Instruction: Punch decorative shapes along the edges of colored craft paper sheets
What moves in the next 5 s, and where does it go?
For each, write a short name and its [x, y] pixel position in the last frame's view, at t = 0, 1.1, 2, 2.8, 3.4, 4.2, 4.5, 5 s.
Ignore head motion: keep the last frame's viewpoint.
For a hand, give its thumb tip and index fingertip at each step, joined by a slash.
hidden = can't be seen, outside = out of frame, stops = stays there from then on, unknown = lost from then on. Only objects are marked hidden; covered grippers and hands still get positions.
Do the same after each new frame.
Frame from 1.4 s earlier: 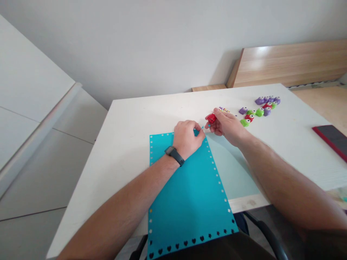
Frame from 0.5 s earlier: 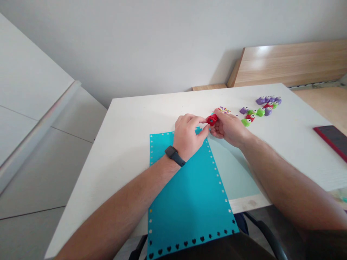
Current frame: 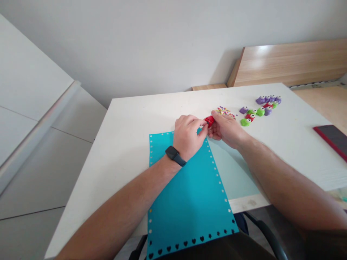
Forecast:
red craft punch: [210, 121] [210, 121] [209, 122] [214, 116] [219, 110] [214, 118] stops
left hand: [206, 125]/[206, 126] [205, 126]/[205, 126] [202, 127]/[202, 128] [200, 127]/[201, 127] [187, 123]/[187, 122] [157, 137]/[156, 131] [157, 138]/[156, 133] [152, 138]/[146, 133]
right hand: [211, 110]/[208, 127] [210, 110]/[208, 127] [211, 110]/[209, 125] [219, 102]/[211, 117] [226, 97]/[217, 112] [217, 106]/[208, 119] [213, 108]/[206, 120] [215, 108]/[210, 114]

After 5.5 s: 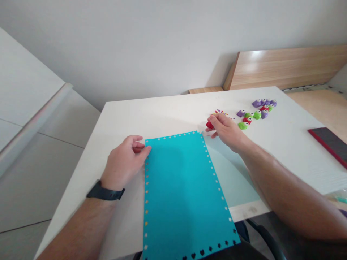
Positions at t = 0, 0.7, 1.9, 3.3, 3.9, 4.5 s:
red craft punch: [210, 125] [208, 128] [210, 123] [212, 119] [216, 128] hidden
teal paper sheet with punched border: [184, 191] [185, 193] [181, 182] [180, 180] [177, 170] [173, 162]
left hand: [150, 147]/[144, 140] [150, 147]/[149, 146] [144, 141]/[142, 141] [147, 140]/[146, 141] [140, 135]/[139, 135] [135, 132]/[134, 132]
right hand: [208, 116]/[208, 124] [206, 118]/[206, 127] [210, 114]/[209, 120] [213, 112]/[214, 114] [210, 118]/[214, 125] [204, 144]/[211, 152]

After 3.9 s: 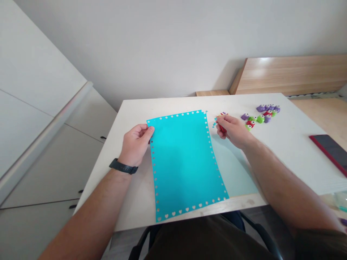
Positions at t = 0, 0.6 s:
teal paper sheet with punched border: [184, 162] [182, 153]
right hand: [216, 118]/[219, 124] [210, 139]/[215, 148]

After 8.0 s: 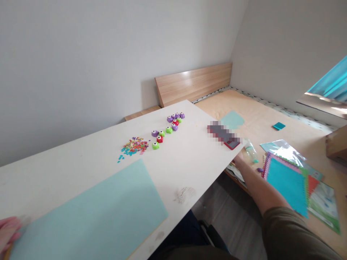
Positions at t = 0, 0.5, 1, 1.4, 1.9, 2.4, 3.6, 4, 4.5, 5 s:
red craft punch: hidden hidden [238, 144] [112, 162] [126, 163] [135, 164] [148, 158] stops
stack of colored paper with pale blue top sheet: [98, 218] [98, 218] [98, 218] [98, 218] [98, 218] [89, 240] [86, 238] [88, 239] [92, 240] [95, 240]

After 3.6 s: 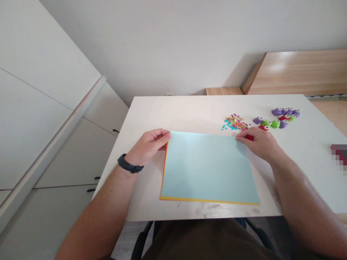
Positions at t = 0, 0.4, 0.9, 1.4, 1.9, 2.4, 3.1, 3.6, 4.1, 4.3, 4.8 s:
red craft punch: [249, 137] [249, 138] [247, 138] [247, 139] [247, 139] [247, 139] [246, 139] [250, 135] [220, 149] [204, 150] [206, 150]
stack of colored paper with pale blue top sheet: [208, 166] [209, 168] [210, 170] [211, 171] [211, 171] [211, 172] [212, 172] [214, 172] [214, 178] stops
left hand: [172, 136]/[173, 138] [172, 136]/[175, 138] [175, 140]/[175, 139] [176, 142]/[177, 143] [178, 144]/[171, 145] [178, 142]/[171, 144] [179, 143]/[175, 140] [180, 146]/[176, 141] [183, 150]/[178, 142] [184, 152]/[180, 143] [185, 154]/[181, 143]
right hand: [239, 138]/[238, 138] [239, 139]/[237, 139] [238, 139]/[237, 140] [238, 140]/[236, 140] [238, 140]/[237, 140] [238, 140]/[237, 140] [238, 140]/[237, 140] [239, 135]/[239, 132] [208, 151]/[204, 143] [196, 152]/[191, 143] [197, 151]/[192, 146]

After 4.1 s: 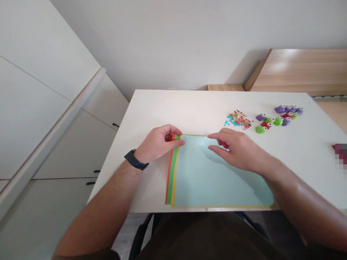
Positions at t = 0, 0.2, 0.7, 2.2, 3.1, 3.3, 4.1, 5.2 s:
red craft punch: [223, 144] [207, 145] [208, 145] [206, 145] [206, 146] stops
left hand: [185, 144]/[181, 136] [187, 146]/[183, 138] [187, 148]/[183, 137] [188, 147]/[188, 142] [189, 145]/[188, 143] [189, 145]/[189, 143] [189, 146]/[188, 143] [190, 149]/[189, 143]
right hand: [211, 146]/[207, 137] [198, 146]/[194, 138] [199, 146]/[194, 140] [197, 147]/[195, 142] [197, 147]/[192, 140] [198, 147]/[193, 141] [197, 149]/[191, 141] [197, 150]/[192, 147]

